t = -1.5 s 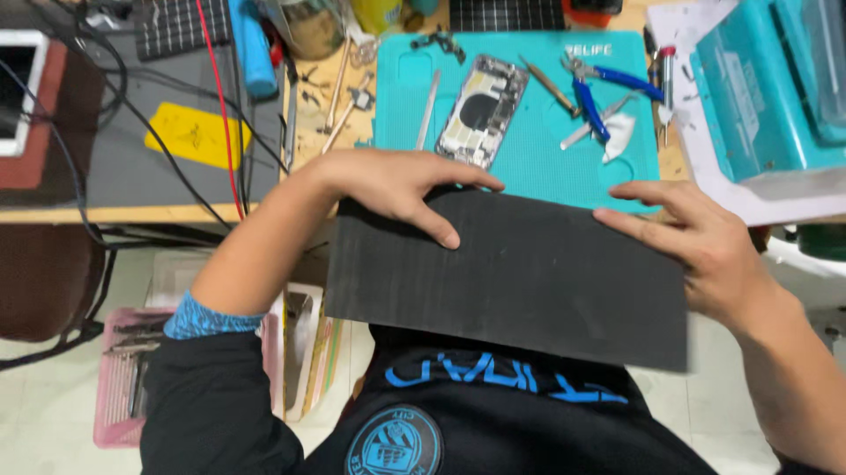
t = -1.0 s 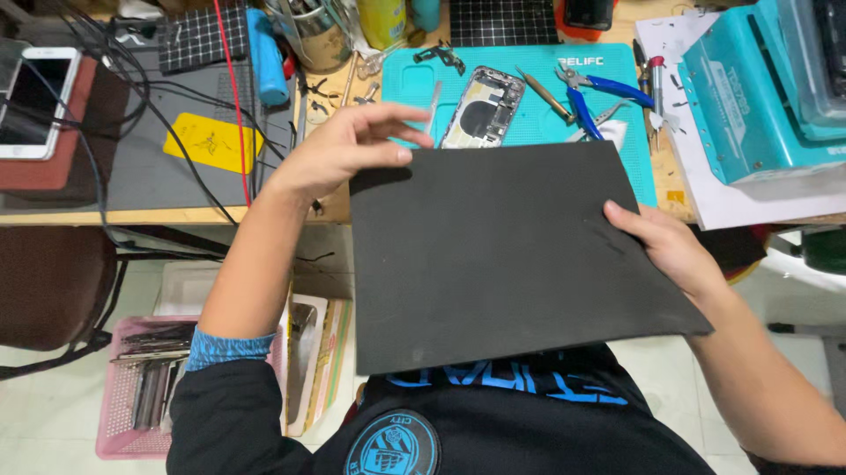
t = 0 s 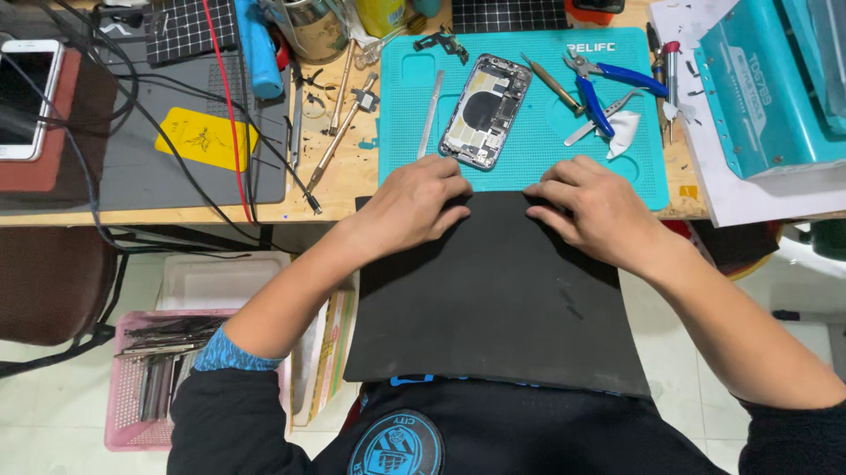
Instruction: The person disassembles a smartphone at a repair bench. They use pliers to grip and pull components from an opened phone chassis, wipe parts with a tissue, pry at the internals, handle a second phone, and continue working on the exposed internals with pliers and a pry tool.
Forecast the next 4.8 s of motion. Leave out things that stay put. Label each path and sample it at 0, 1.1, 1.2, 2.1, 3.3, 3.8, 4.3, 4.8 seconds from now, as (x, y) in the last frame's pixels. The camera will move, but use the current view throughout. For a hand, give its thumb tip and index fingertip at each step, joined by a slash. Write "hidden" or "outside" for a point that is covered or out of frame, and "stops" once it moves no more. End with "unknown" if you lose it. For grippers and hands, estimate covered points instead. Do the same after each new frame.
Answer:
black foam sheet: (492, 288) (489, 301) (489, 300) (493, 305) (490, 310) (489, 305) (498, 306) (497, 311)
left hand: (465, 214)/(463, 195) (468, 230)/(462, 218) (466, 227)/(460, 218) (463, 235)/(456, 225) (374, 239)/(380, 227) (373, 231)/(382, 215) (381, 233)/(384, 212) (385, 242)/(391, 229)
right hand: (532, 216)/(530, 193) (537, 227)/(541, 214) (542, 227)/(542, 216) (543, 229)/(543, 220) (593, 247)/(597, 239) (592, 232)/(583, 222) (595, 227)/(586, 228) (593, 250)/(586, 241)

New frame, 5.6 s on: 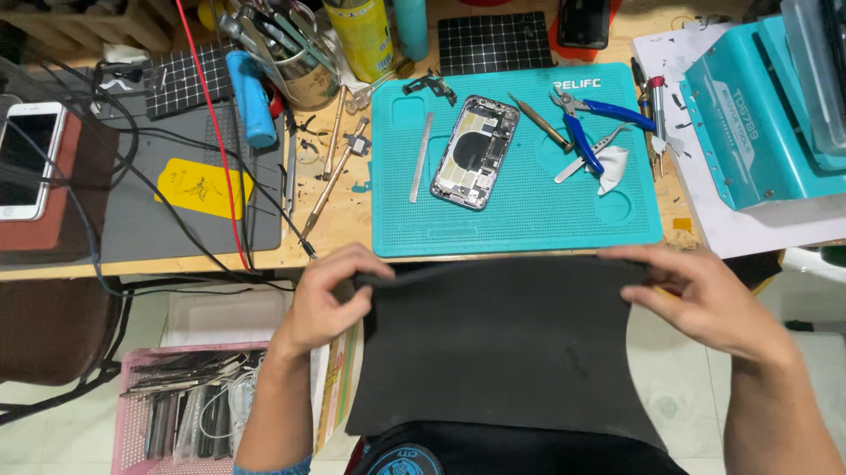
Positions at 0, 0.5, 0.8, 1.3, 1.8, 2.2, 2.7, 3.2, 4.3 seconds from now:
black foam sheet: (497, 340) (496, 316) stops
opened phone chassis: (476, 153) (476, 153) (476, 153) (496, 144) (485, 136) (475, 96) (460, 91) (462, 103) (471, 116)
left hand: (368, 290)/(385, 272) (449, 250)/(453, 208) (490, 120)/(489, 87) (517, 153)/(479, 88) (503, 147)/(459, 72) (504, 92)/(432, 26) (407, 60)/(463, 52) (418, 66)/(494, 62) (488, 126)/(507, 87)
right hand: (623, 293)/(604, 253) (616, 242)/(598, 202) (547, 133)/(543, 115) (538, 97)/(536, 93) (523, 109)/(526, 103) (494, 140)/(486, 120) (496, 132)/(480, 109) (506, 104)/(515, 64) (581, 83)/(565, 102)

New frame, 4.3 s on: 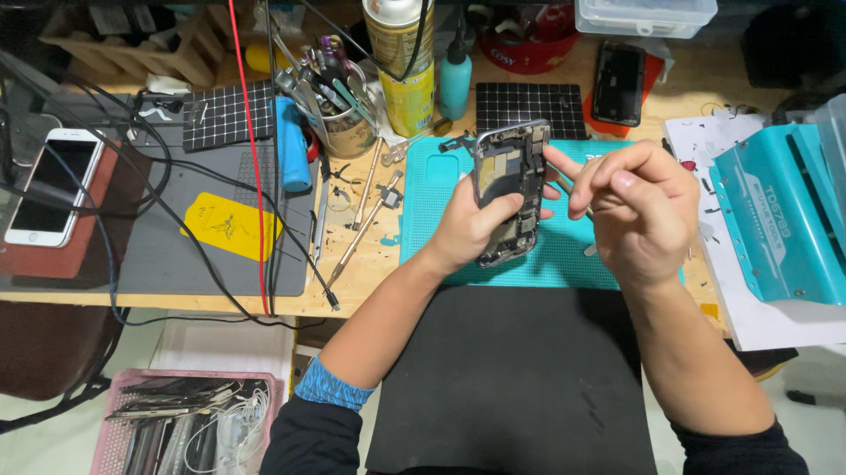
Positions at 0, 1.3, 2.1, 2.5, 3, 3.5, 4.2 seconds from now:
opened phone chassis: (510, 193) (510, 194) (489, 184) (491, 183) (501, 224) (526, 241) (509, 234)
left hand: (520, 196)/(542, 162) (522, 197)/(543, 164) (496, 173)/(517, 144) (497, 170)/(498, 145) (491, 206)/(487, 152) (511, 202)/(520, 177) (500, 180)/(496, 163)
right hand: (622, 174)/(605, 189) (557, 138)/(559, 127) (559, 167)/(560, 157) (538, 210)/(533, 196) (540, 202)/(542, 199) (589, 207)/(588, 206) (521, 211)/(526, 200)

